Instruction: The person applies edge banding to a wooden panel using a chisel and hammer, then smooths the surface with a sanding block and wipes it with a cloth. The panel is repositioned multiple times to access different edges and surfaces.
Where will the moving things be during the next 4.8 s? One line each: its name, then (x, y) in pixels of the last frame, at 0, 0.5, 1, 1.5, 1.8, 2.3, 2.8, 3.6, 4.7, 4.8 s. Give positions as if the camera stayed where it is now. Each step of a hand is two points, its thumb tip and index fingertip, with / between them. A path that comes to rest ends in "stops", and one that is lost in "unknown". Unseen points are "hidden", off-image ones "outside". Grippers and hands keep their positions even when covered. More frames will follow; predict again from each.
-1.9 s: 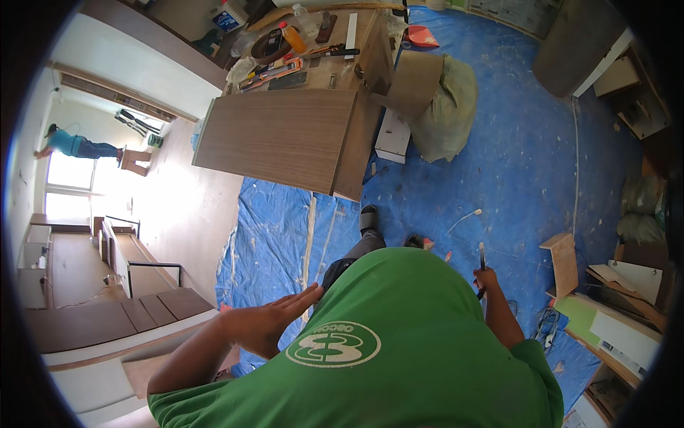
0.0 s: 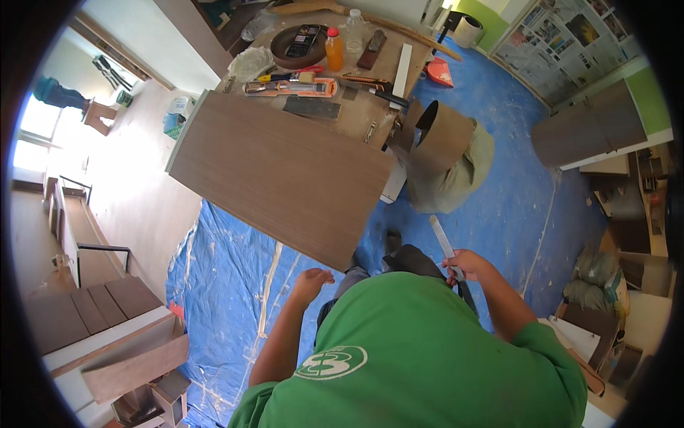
steel ruler: (444, 242) (421, 153) (376, 64) (365, 60) (363, 63) (373, 61) (389, 69) stops
left hand: (327, 270)/(331, 279) (336, 333)/(326, 334) (359, 321)/(352, 322) (386, 328)/(382, 332) (386, 323)/(380, 327) (379, 320)/(377, 323) (322, 293)/(327, 296) (292, 268)/(285, 270) (352, 314)/(333, 316) (353, 314)/(336, 315)
right hand: (445, 261)/(447, 266) (431, 178)/(434, 174) (391, 74)/(385, 62) (380, 72)/(378, 62) (380, 74)/(377, 63) (388, 63)/(392, 64) (377, 149)/(381, 156) (391, 143)/(401, 148) (408, 114)/(419, 124) (408, 119)/(419, 129)

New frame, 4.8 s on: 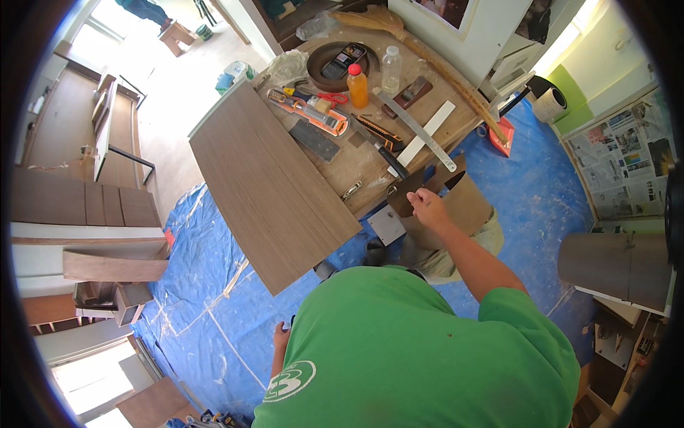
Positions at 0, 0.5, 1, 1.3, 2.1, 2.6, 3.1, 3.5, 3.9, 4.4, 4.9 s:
steel ruler: (417, 129) (417, 129) (410, 121) (411, 120) (361, 153) (329, 144) (345, 148) stops
left hand: (292, 327)/(281, 319) (294, 328)/(285, 322) (296, 332)/(289, 328) (297, 333)/(291, 328) (298, 329)/(291, 324) (299, 342)/(291, 339) (302, 340)/(296, 337) stops
right hand: (408, 192)/(417, 206) (410, 182)/(414, 190) (433, 156)/(437, 140) (434, 152)/(435, 138) (399, 194)/(398, 175) (354, 171)/(357, 162) (392, 138)/(398, 144) (413, 144)/(424, 152) (393, 178)/(402, 169) (380, 182)/(390, 174) (384, 165)/(400, 161)

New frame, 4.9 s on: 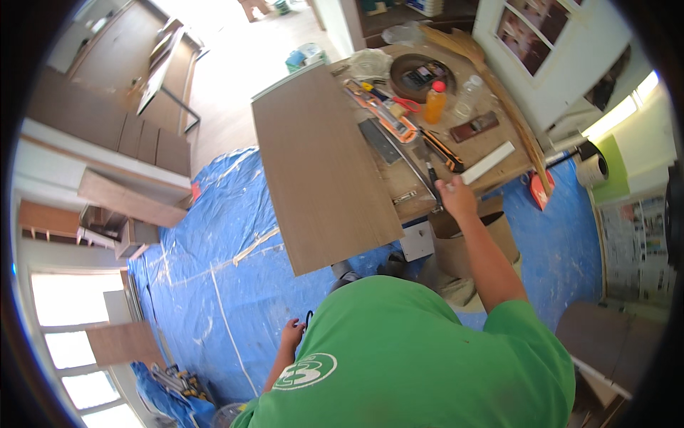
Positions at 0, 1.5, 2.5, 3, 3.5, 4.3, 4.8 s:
long white-faced wooden sanding block: (484, 166) (465, 148) (288, 211) (292, 220) (246, 227) (279, 173) (269, 164)
left hand: (304, 324)/(297, 319) (288, 251)/(291, 270) (266, 190)/(264, 178) (261, 224)/(295, 214) (241, 220)/(248, 222) (276, 175)/(275, 176) (269, 158)/(266, 165)
right hand: (437, 183)/(451, 184) (484, 172)/(446, 146) (342, 243)/(331, 244) (332, 230)/(328, 256) (303, 146)/(309, 156) (271, 106)/(277, 111) (268, 108)/(271, 115)

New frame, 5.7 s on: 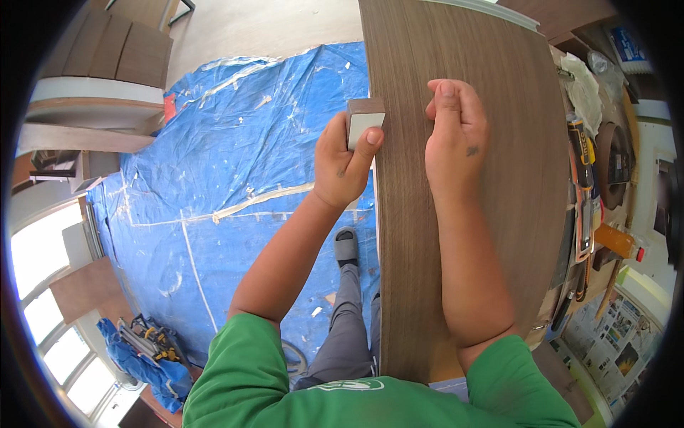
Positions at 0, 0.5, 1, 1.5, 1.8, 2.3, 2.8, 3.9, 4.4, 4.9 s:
long white-faced wooden sanding block: (363, 128) (378, 121) (346, 72) (343, 67) (343, 74) (351, 89) (359, 95) (345, 208) (365, 190) (369, 222)
left hand: (382, 127)/(369, 127) (391, 124)/(374, 127) outside outside outside (362, 25)/(364, 39) (360, 78)/(367, 89) (353, 223)/(354, 192) (361, 191)/(379, 186) (384, 218)/(378, 214)
right hand: (448, 84)/(432, 92) outside/(425, 10) outside (392, 1)/outside outside outside outside outside outside outside

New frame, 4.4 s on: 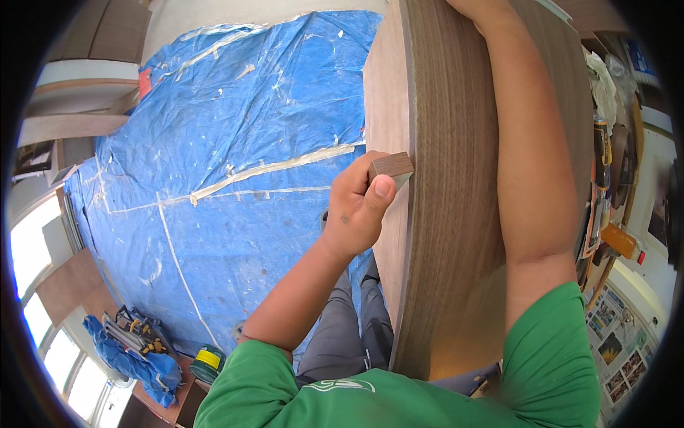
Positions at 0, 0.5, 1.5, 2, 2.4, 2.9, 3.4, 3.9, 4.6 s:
long white-faced wooden sanding block: (387, 174) (390, 215) (380, 95) (387, 148) (382, 37) (381, 102) (369, 107) (381, 193) (384, 118)
left hand: (387, 178)/(400, 169) (414, 212)/(399, 204) (415, 85)/(387, 110) (421, 131)/(385, 141) (416, 30)/(381, 59) (428, 93)/(382, 108) (435, 100)/(384, 97) (399, 210)/(384, 177) (414, 92)/(387, 98)

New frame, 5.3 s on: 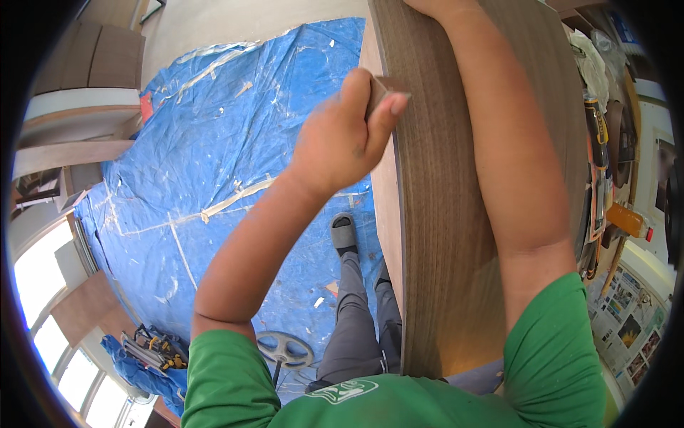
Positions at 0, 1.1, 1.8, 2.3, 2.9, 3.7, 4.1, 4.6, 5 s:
long white-faced wooden sanding block: (379, 103) (356, 137) (387, 166) (376, 86) (385, 189) (290, 257) (275, 345) (479, 312) (535, 319)
left hand: (402, 104)/(365, 104) (385, 88)/(362, 99) (403, 172)/(371, 160) (405, 97)/(365, 91) (401, 199)/(370, 180) (213, 192)/(293, 204) (166, 263)/(255, 276) (394, 201)/(395, 168) (409, 117)/(364, 74)
right hand: outside outside outside outside outside outside (422, 166)/(416, 164) (447, 366)/(450, 346) (509, 354)/(513, 340)

